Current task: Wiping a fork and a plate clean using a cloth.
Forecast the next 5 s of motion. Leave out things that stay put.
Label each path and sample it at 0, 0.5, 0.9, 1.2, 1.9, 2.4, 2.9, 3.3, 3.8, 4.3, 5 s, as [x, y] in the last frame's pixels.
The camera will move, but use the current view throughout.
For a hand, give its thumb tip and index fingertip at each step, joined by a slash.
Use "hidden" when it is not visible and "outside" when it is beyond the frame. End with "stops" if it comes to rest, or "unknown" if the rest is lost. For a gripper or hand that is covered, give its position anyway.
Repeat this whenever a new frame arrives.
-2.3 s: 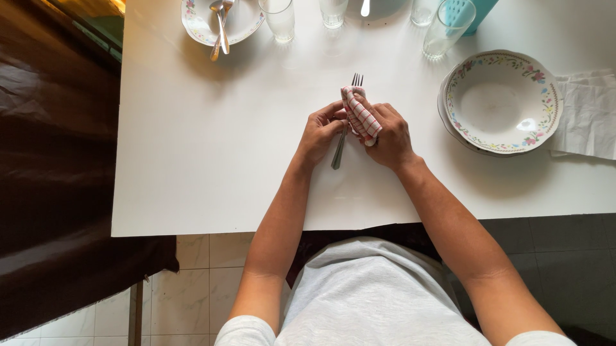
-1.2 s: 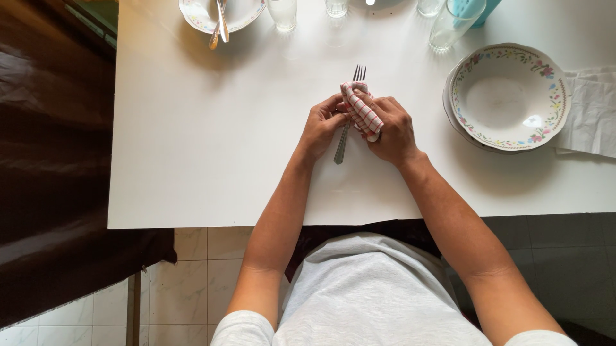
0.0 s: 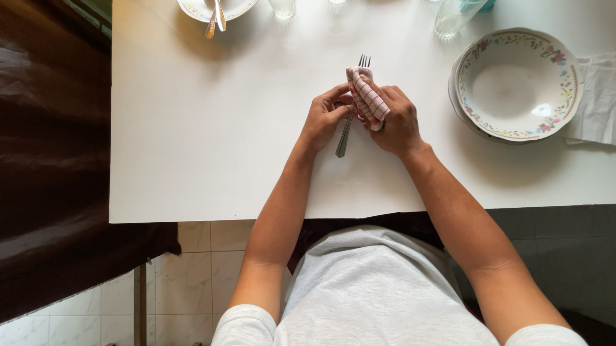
metal fork: [352, 109] [354, 111] [355, 109] [353, 108] [354, 107] [352, 104] [349, 88] [348, 77] [346, 72] [357, 70] [358, 54]
red and white checked cloth: [367, 96] [368, 95] [367, 94] [364, 99] [367, 95] [364, 83] [366, 62] [353, 68] [352, 70] [368, 71] [370, 68]
left hand: [352, 107]/[361, 83] [354, 108]/[359, 84] [355, 108]/[360, 84] [353, 106]/[360, 85] [354, 106]/[360, 82] [351, 103]/[357, 80] [350, 84]/[355, 63] [347, 80]/[352, 64] [345, 76]/[350, 61] [357, 79]/[364, 67] [357, 77]/[361, 56]
right hand: [360, 112]/[360, 79] [358, 108]/[362, 74] [359, 108]/[361, 76] [359, 110]/[358, 82] [362, 107]/[362, 74] [362, 101]/[356, 66] [360, 73]/[359, 43] [356, 81]/[347, 50] [357, 82]/[345, 53] [365, 81]/[359, 53] [362, 79]/[358, 55]

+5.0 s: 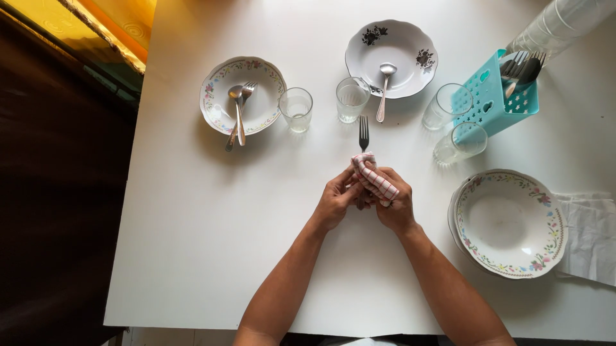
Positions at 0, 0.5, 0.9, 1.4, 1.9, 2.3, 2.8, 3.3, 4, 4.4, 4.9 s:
metal fork: [364, 161] [367, 166] [369, 157] [365, 154] [377, 155] [376, 158] [372, 155] [373, 157] stops
left hand: [362, 184]/[366, 162] [357, 185]/[367, 162] [354, 179]/[361, 175] [358, 180]/[370, 172] stops
right hand: [366, 185]/[364, 165] [371, 184]/[372, 164] [370, 182]/[368, 163] [365, 185]/[363, 167] [372, 180]/[373, 165] [367, 181]/[369, 164] [364, 185]/[366, 166] [366, 181]/[368, 165] [371, 178]/[376, 158] [365, 182]/[365, 165] [370, 180]/[374, 159]

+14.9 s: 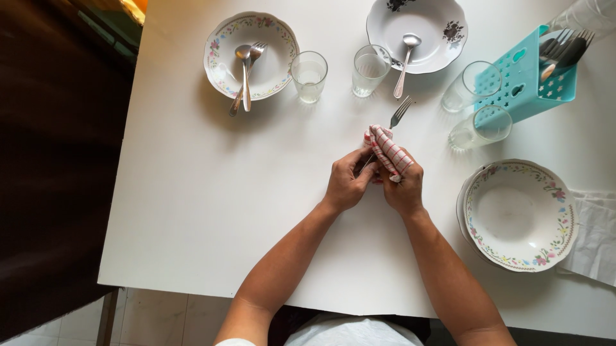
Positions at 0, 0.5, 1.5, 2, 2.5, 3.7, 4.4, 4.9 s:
metal fork: [384, 137] [387, 134] [387, 137] [387, 145] [377, 161] [397, 175] [391, 157] [420, 116]
red and white checked cloth: [387, 152] [386, 155] [387, 156] [390, 159] [381, 193] [400, 218] [403, 206] [426, 164]
left hand: [374, 163]/[377, 144] [372, 162]/[378, 147] [366, 157]/[372, 158] [365, 174]/[379, 162] [368, 186]/[375, 176] [384, 202]/[391, 187] [379, 190]/[386, 172] [404, 150]/[417, 131]
right hand: [378, 160]/[379, 136] [378, 160]/[377, 142] [376, 160]/[378, 141] [382, 165]/[384, 146] [385, 203]/[376, 180] [388, 224]/[400, 201] [392, 204]/[393, 184] [415, 161]/[412, 148]

